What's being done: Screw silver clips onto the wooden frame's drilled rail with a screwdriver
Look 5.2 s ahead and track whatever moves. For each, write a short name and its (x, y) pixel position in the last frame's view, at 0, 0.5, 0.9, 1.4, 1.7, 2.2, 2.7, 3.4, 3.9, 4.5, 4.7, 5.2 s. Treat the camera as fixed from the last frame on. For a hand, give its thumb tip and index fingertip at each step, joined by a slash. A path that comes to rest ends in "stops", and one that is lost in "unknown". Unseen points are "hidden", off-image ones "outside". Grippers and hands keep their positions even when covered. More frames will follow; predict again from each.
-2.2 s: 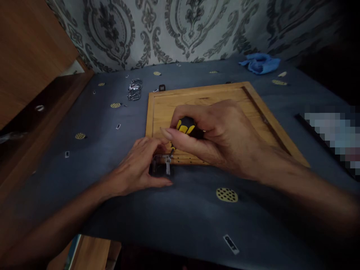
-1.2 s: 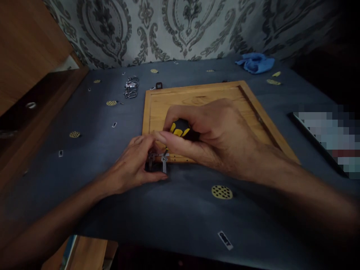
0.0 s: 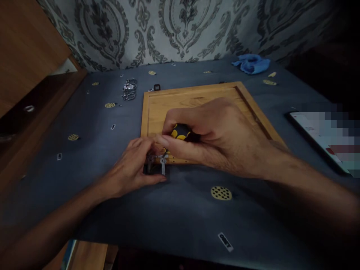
yellow and black screwdriver: (178, 133) (199, 110) (213, 140) (203, 150) (184, 128) (182, 119) stops
silver metal clip: hidden hidden hidden hidden hidden hidden hidden hidden hidden hidden (149, 126) (184, 164)
left hand: (166, 175)/(162, 152) (164, 180)/(165, 146) (147, 153)/(143, 130) (130, 132)/(129, 123) (121, 127)/(120, 118) (104, 116)/(103, 114) (117, 112)/(112, 106) (124, 102)/(122, 96) (125, 105)/(122, 99) (126, 103)/(125, 102) (138, 124)/(140, 130) (137, 105)/(138, 107)
right hand: (155, 136)/(170, 144) (179, 98)/(196, 112) (220, 131)/(220, 137) (210, 154)/(208, 145) (199, 132)/(192, 128) (229, 167)/(216, 164) (232, 155)/(222, 154) (233, 152)/(222, 152) (231, 152)/(219, 152) (231, 153)/(220, 151) (216, 160)/(200, 143) (204, 166)/(181, 164)

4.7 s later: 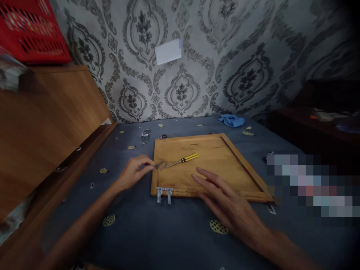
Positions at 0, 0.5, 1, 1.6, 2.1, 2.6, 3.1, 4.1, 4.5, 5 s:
silver metal clip: (159, 164) (183, 193) (191, 186) (190, 185) (195, 180) (189, 176) (191, 185) (198, 181) (188, 181) (182, 201)
left hand: (152, 163)/(153, 167) (152, 148)/(152, 149) (143, 144)/(142, 140) (142, 147)/(141, 142) (137, 155)/(141, 156) (152, 184)/(156, 182) (146, 172)/(151, 171) (139, 173)/(144, 173) (145, 172)/(150, 170) (180, 215)/(179, 192)
right hand: (204, 192)/(191, 178) (195, 195)/(181, 193) (201, 189)/(189, 186) (196, 188)/(189, 189) (195, 179)/(194, 184) (188, 179)/(184, 175) (190, 183)/(191, 187) (190, 177)/(199, 184) (187, 183)/(183, 178) (178, 206)/(178, 212)

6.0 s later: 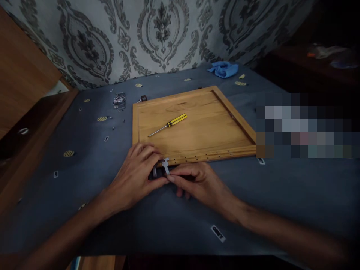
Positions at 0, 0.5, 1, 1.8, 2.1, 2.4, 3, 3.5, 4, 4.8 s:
right hand: (166, 176)/(165, 187) (168, 175)/(165, 185) (178, 174)/(169, 170) (181, 175)/(167, 167) (183, 175)/(168, 167) (182, 176)/(167, 167) (178, 179)/(169, 177) (179, 177)/(169, 170) (180, 174)/(168, 166) (184, 175)/(165, 169)

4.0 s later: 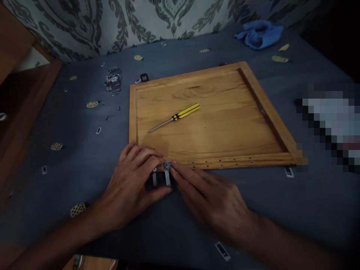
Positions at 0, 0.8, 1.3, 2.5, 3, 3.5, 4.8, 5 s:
left hand: (169, 183)/(167, 167) (169, 183)/(168, 166) (170, 182)/(168, 165) (136, 148)/(145, 146) (133, 144)/(140, 142) (90, 119)/(97, 116) (111, 122)/(110, 124) (144, 145)/(143, 147)
right hand: (184, 184)/(170, 172) (190, 186)/(167, 174) (188, 188)/(168, 175) (177, 189)/(168, 176) (177, 188)/(169, 177) (187, 181)/(170, 178) stops

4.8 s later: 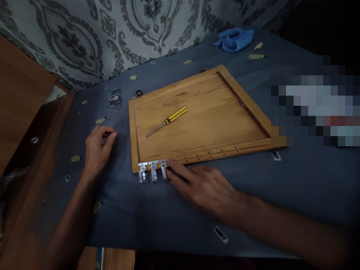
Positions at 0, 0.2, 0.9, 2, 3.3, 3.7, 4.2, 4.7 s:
left hand: (116, 133)/(116, 135) (141, 147)/(142, 149) (162, 160)/(157, 164) (164, 159)/(158, 162) (169, 181)/(163, 163) stops

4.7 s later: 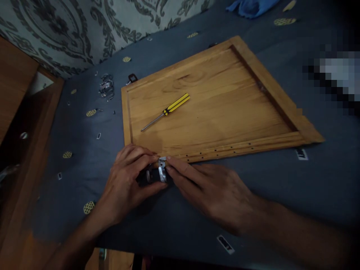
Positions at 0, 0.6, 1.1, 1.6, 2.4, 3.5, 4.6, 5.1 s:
yellow and black screwdriver: (166, 112) (166, 112) (166, 112) (166, 112) hidden (159, 166) (165, 154) (160, 156)
right hand: (182, 178)/(165, 167) (182, 175)/(164, 168) (181, 177)/(163, 171) (184, 119)/(172, 103) unknown

